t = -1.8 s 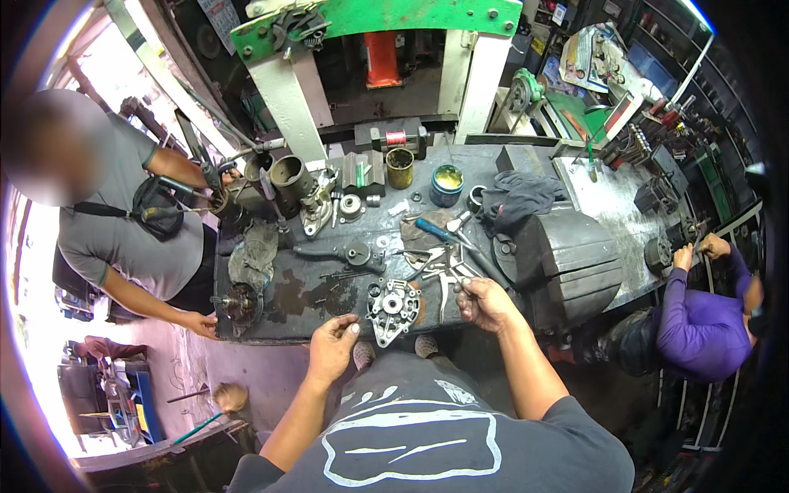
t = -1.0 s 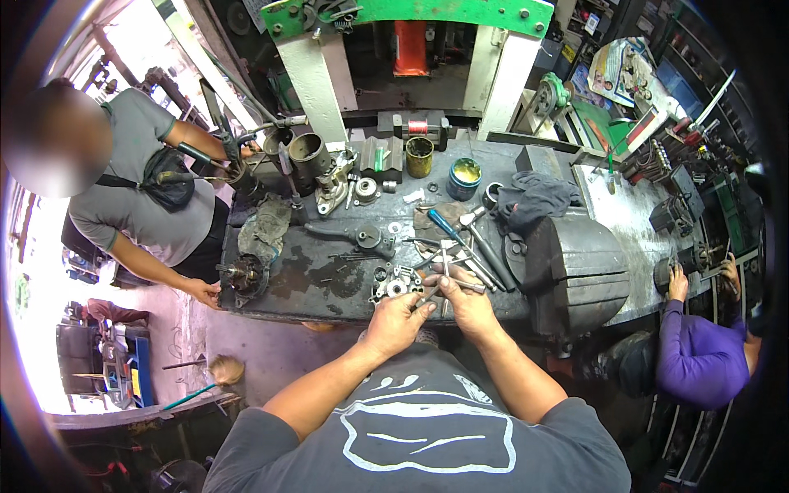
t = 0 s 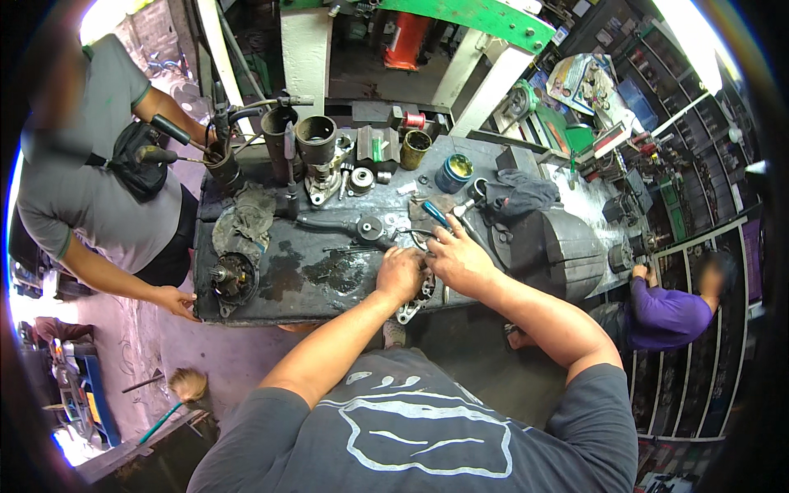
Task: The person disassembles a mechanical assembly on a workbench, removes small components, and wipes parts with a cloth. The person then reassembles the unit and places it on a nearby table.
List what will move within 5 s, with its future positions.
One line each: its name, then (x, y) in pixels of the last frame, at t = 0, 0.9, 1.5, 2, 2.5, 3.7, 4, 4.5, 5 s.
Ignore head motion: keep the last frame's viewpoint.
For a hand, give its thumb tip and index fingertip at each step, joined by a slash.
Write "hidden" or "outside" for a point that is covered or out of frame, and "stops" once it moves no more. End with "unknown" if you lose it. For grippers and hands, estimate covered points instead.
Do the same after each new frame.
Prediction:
right hand: (438, 265)/(436, 261) (443, 256)/(429, 247) (441, 259)/(444, 254) (438, 259)/(435, 252) (443, 261)/(447, 263) (431, 263)/(427, 250) (434, 251)/(434, 240) (428, 246)/(429, 234) (438, 263)/(436, 257)

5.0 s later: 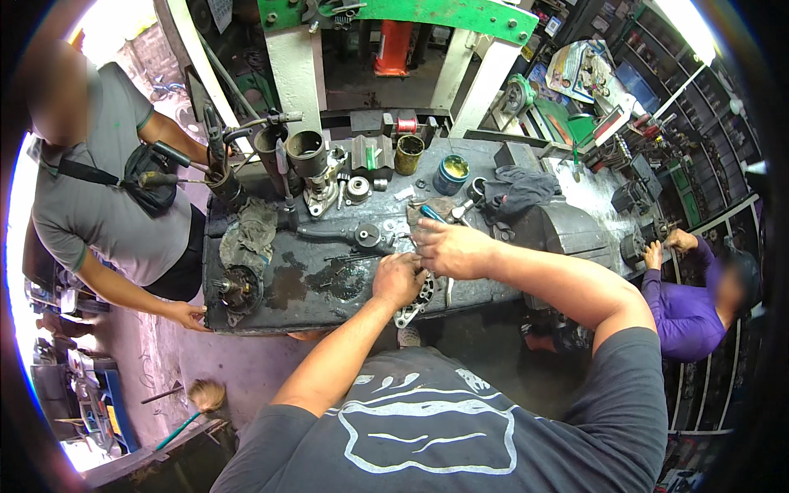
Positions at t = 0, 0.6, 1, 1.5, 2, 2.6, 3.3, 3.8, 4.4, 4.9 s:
Y-shaped socket wrench: (429, 259) (425, 253) (429, 257) (422, 265) (424, 258) (425, 273) (450, 261) (440, 269) stops
left hand: (424, 273)/(422, 266) (424, 274)/(422, 268) (425, 276)/(422, 265) (420, 275)/(419, 265) (417, 274)/(418, 265) (418, 280)/(420, 268) (427, 268)/(425, 262) (419, 271)/(418, 268) (425, 294)/(425, 270) (427, 293)/(427, 282)
right hand: (433, 266)/(431, 260) (421, 257)/(436, 259) (439, 270)/(437, 264) (421, 263)/(428, 261) (428, 274)/(431, 267) (430, 272)/(435, 271) (441, 265)/(448, 256) (431, 261)/(436, 259) (444, 280)/(442, 275) (442, 290)/(439, 285)

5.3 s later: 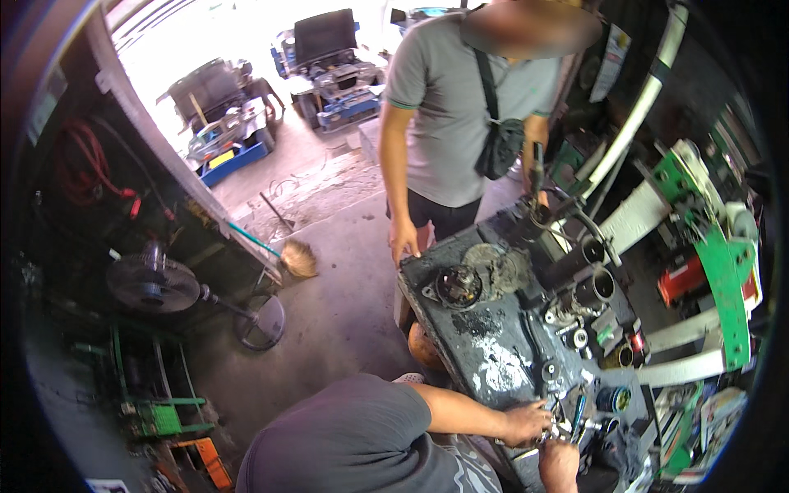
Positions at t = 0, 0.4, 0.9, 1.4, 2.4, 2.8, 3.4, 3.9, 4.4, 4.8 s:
silver alternator housing: (533, 441) (536, 441) (539, 442) (523, 437) (521, 439) (512, 436) (515, 426) stops
Y-shaped socket wrench: (552, 441) (555, 438) (561, 441) (539, 443) (537, 443) (525, 441) (535, 427) (526, 428) (537, 421) (534, 426)
left hand: (527, 444)/(536, 440) (531, 447)/(531, 442) (532, 449)/(532, 444) (524, 444)/(539, 436) (515, 440)/(531, 436) (512, 439)/(529, 438) (518, 432)/(530, 425) stops
right hand: (540, 448)/(547, 450) (552, 435)/(559, 432) (560, 434)/(567, 434) (529, 450)/(536, 445) (531, 451)/(534, 451) (528, 442)/(528, 445) (517, 440)/(522, 439) (511, 434)/(515, 435) (516, 438)/(519, 434) (515, 439)/(520, 440)

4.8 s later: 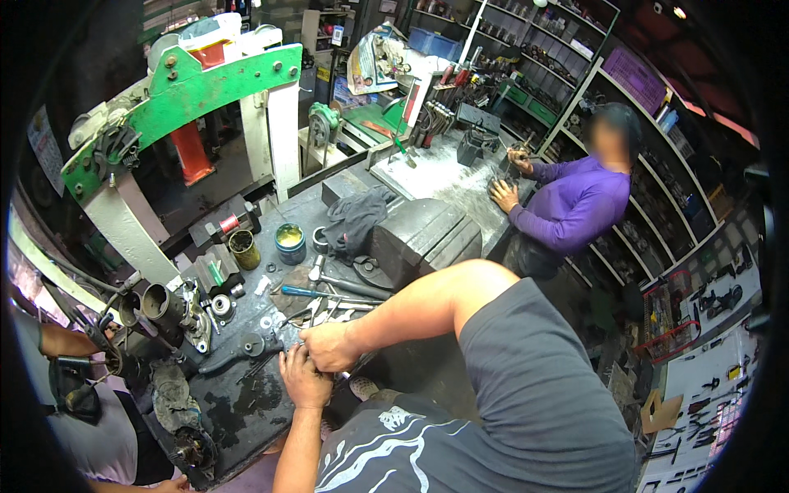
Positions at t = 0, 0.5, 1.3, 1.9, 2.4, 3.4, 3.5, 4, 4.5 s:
silver alternator housing: (320, 370) (317, 374) (312, 364) stops
Y-shaped socket wrench: (316, 349) (316, 353) (398, 358) (383, 336) (323, 326) (318, 328) stops
left hand: (328, 364)/(316, 347) (323, 364)/(313, 349) (333, 383)/(283, 348) (324, 394)/(290, 337) (325, 391)/(303, 337) (322, 352)/(318, 346) stops
right hand: (333, 367)/(334, 359) (325, 373)/(330, 367) (393, 355)/(395, 356) (385, 341)/(378, 333) (341, 338)/(334, 337) (317, 350)/(317, 341) (320, 345)/(325, 338) (314, 343)/(316, 335) (321, 349)/(321, 340)

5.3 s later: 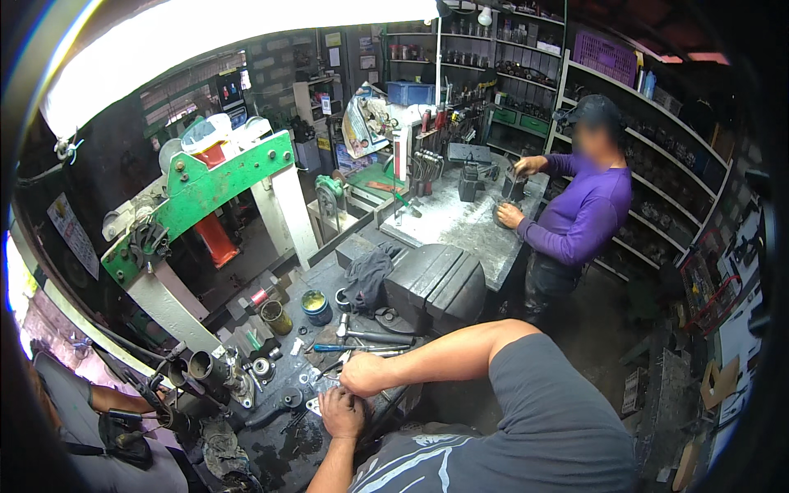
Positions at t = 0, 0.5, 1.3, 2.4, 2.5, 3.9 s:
right hand: (354, 388)/(351, 381) (345, 387)/(345, 380) (349, 389)/(352, 382) (345, 392)/(338, 388) (345, 396)/(336, 395) (341, 398)/(336, 391)

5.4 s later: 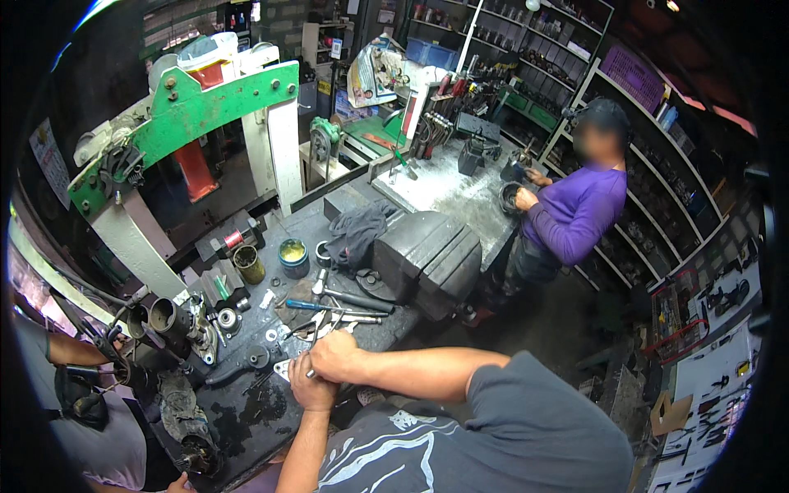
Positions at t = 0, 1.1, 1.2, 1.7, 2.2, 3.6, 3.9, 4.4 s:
silver alternator housing: (308, 373) (314, 369) (315, 367) (317, 351) (317, 349) (319, 346) (316, 362) (314, 372)
Y-shaped socket wrench: (319, 360) (338, 362) (343, 359) (341, 343) (340, 352) (347, 343) (334, 347) (327, 332)
left hand: (335, 366)/(318, 353) (334, 372)/(327, 361) (337, 370)/(329, 355) (340, 352)/(333, 350) (342, 351)/(335, 347) (346, 354)/(337, 349) (336, 365)/(329, 359) (312, 388)/(296, 377)
right hand: (322, 364)/(327, 360) (339, 370)/(339, 361) (339, 363)/(343, 356) (345, 345)/(342, 339) (333, 357)/(332, 348) (341, 351)/(344, 342) (337, 352)/(337, 348) (333, 338)/(328, 338)

